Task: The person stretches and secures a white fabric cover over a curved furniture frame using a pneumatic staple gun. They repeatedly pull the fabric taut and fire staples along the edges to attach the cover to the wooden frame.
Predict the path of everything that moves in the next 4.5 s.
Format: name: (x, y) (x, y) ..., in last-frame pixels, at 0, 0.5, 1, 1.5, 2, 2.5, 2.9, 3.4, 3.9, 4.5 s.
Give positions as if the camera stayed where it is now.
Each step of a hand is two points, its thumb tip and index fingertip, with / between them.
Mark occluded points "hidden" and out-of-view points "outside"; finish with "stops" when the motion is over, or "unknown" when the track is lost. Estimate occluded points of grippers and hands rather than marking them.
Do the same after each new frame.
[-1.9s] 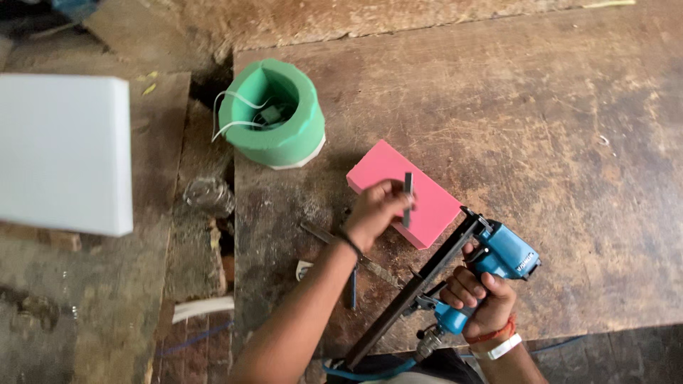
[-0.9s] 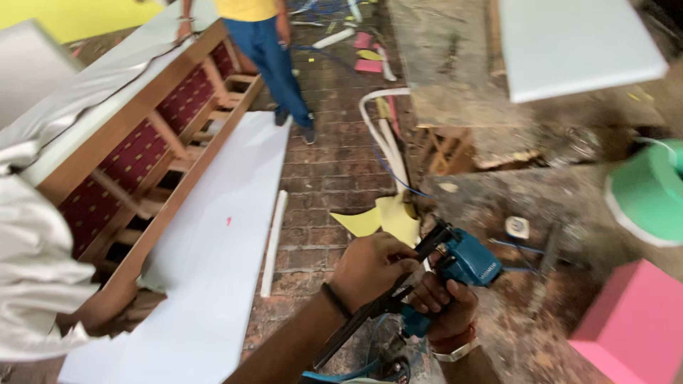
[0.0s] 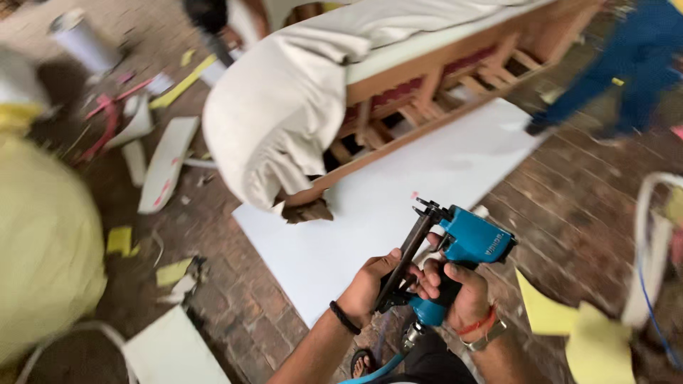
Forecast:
blue pneumatic staple gun: (454, 251) (363, 157) (339, 148) (321, 136) (316, 139) (301, 145) (298, 138) (296, 139) (277, 161) (284, 158)
left hand: (395, 249)/(417, 272) (353, 194)/(350, 192) (314, 187)/(302, 172) (297, 147)/(296, 141) (301, 148)/(302, 141) (305, 152)/(305, 143) (305, 155)/(304, 144) (284, 163)/(272, 147) (293, 164)/(290, 165) (287, 165)/(284, 158)
right hand: (452, 267)/(430, 241) (378, 168)/(358, 141) (340, 160)/(341, 151) (315, 150)/(320, 145) (312, 150)/(318, 149) (305, 152)/(303, 140) (301, 148)/(302, 140) (295, 151)/(298, 142) (284, 168)/(279, 155) (287, 166)/(283, 153)

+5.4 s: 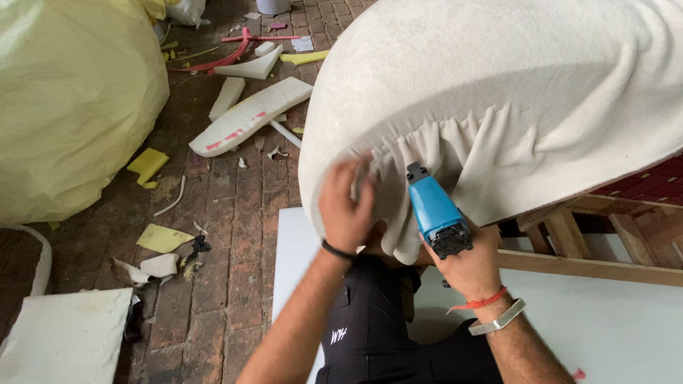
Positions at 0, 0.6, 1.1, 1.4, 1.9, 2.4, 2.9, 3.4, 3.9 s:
blue pneumatic staple gun: (437, 213) (518, 174) outside outside (567, 24) (575, 56) outside outside outside
left hand: (366, 179)/(362, 155) (342, 112)/(326, 91) (333, 145)/(311, 141) (426, 128)/(398, 111) (405, 53)/(400, 46) (338, 112)/(333, 112) (419, 138)/(389, 115) (552, 164)/(507, 107) outside/(662, 87)
right hand: (424, 235)/(437, 225) (496, 213)/(521, 163) (616, 113)/(605, 43) (555, 67)/(545, 22) (579, 109)/(585, 79) (593, 130)/(600, 94) (523, 78)/(532, 26) (562, 81)/(552, 40) outside

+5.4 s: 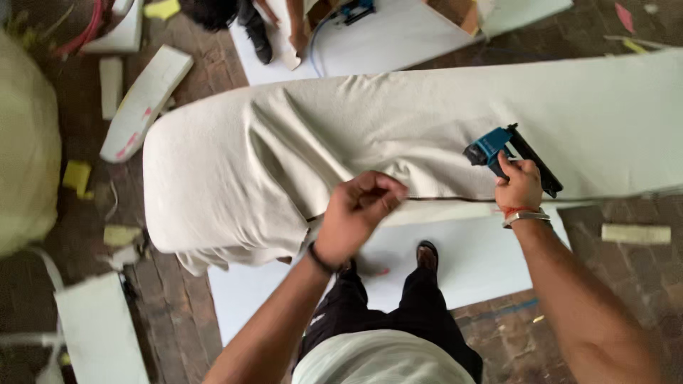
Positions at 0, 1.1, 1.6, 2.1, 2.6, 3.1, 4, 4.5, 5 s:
blue pneumatic staple gun: (508, 157) (487, 144) stops
white fabric cover: (315, 160) (315, 160) (299, 153) (298, 153) (293, 147) (290, 146) (312, 167) (328, 151) (327, 150)
left hand: (396, 202)/(397, 192) (324, 208)/(305, 189) (334, 210)/(319, 181) (334, 203)/(319, 180) (321, 197)/(316, 186) (326, 202)/(319, 199) (358, 261)/(357, 259) (355, 236)/(351, 231) (345, 230)/(346, 227)
right hand: (498, 173)/(497, 150) (382, 202)/(375, 174) (355, 206)/(354, 172) (359, 196)/(353, 164) (348, 191)/(341, 186) (345, 196)/(339, 192) (386, 252)/(384, 255) (367, 243)/(368, 238) (370, 235)/(368, 232)

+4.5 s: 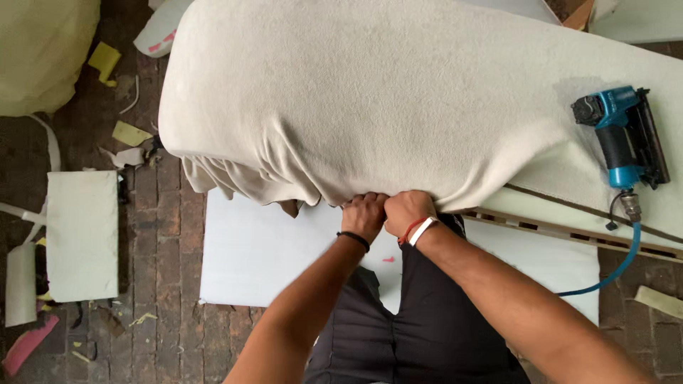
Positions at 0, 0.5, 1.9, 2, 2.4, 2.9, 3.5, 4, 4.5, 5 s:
blue pneumatic staple gun: (620, 134) (620, 134) (385, 235) (379, 234) (373, 235) (375, 237) (414, 94) (399, 97) (401, 97) (408, 100)
white fabric cover: (384, 107) (382, 107) (358, 133) (358, 131) (360, 124) (364, 128) (342, 118) (319, 112) (310, 111) (301, 114)
left hand: (384, 209)/(381, 204) (375, 200)/(376, 197) (380, 194)/(382, 186) (381, 197)/(382, 186) (379, 194)/(383, 180) (373, 197)/(377, 190) (380, 204)/(386, 199) (306, 186)/(300, 174) (285, 202)/(287, 191) (309, 212)/(310, 213)
right hand: (396, 221)/(399, 216) (409, 210)/(407, 205) (380, 233)/(397, 218) (377, 234)/(394, 217) (376, 235)/(390, 215) (377, 239)/(392, 218) (414, 125)/(442, 72) (388, 118)/(403, 73) (393, 119)/(407, 75) (402, 124)/(418, 81)

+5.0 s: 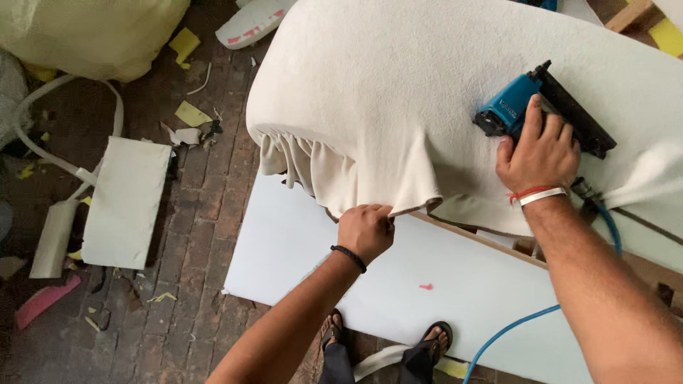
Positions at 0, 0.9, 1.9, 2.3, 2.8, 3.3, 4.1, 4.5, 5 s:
blue pneumatic staple gun: (537, 115) (536, 112) (542, 130) (562, 116) (569, 123) (534, 156) stops
white fabric cover: (416, 112) (428, 106) (432, 111) (424, 110) (420, 121) (404, 146) (413, 140) (409, 143) (415, 136)
left hand: (389, 215)/(389, 217) (396, 205)/(403, 206) (393, 214)/(395, 212) (402, 191)/(402, 192) (412, 181)/(416, 177) (393, 217)/(391, 213) (397, 202)/(416, 191) (414, 184)/(436, 179) (417, 199)/(416, 199)
right hand: (506, 142)/(539, 100) (504, 147)/(534, 103) (509, 155)/(541, 119) (540, 143)/(565, 112) (571, 132)/(572, 128) (426, 188)/(419, 191) (421, 188)/(403, 199) (450, 214)/(438, 214) (489, 141)/(515, 112)

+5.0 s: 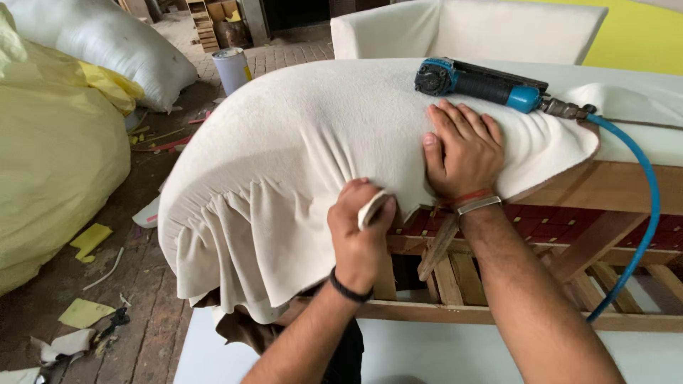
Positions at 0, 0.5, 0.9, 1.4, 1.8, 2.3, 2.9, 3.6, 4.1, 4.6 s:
blue pneumatic staple gun: (479, 83) (479, 83) (475, 149) (419, 237) (417, 225) (382, 89) (388, 95) (388, 95) (411, 187) (403, 230)
white fabric cover: (357, 149) (344, 146) (357, 155) (362, 158) (361, 155) (337, 146) (333, 146) (326, 155) (355, 152) (359, 154)
left hand: (390, 198)/(389, 204) (390, 235)/(390, 224) (398, 243)/(400, 228) (398, 251)/(411, 225) (404, 245)/(413, 223) (343, 210)/(343, 179) (342, 191)/(371, 149) (367, 261)/(360, 246) (384, 253)/(384, 234) (384, 256)/(386, 238)
right hand: (429, 129)/(434, 107) (448, 101)/(486, 56) (466, 190)/(489, 154) (411, 258)/(421, 264) (413, 240)/(431, 221) (372, 124)/(388, 75) (378, 131)/(373, 127) (382, 130)/(381, 103) (407, 215)/(432, 178) (391, 252)/(399, 256)

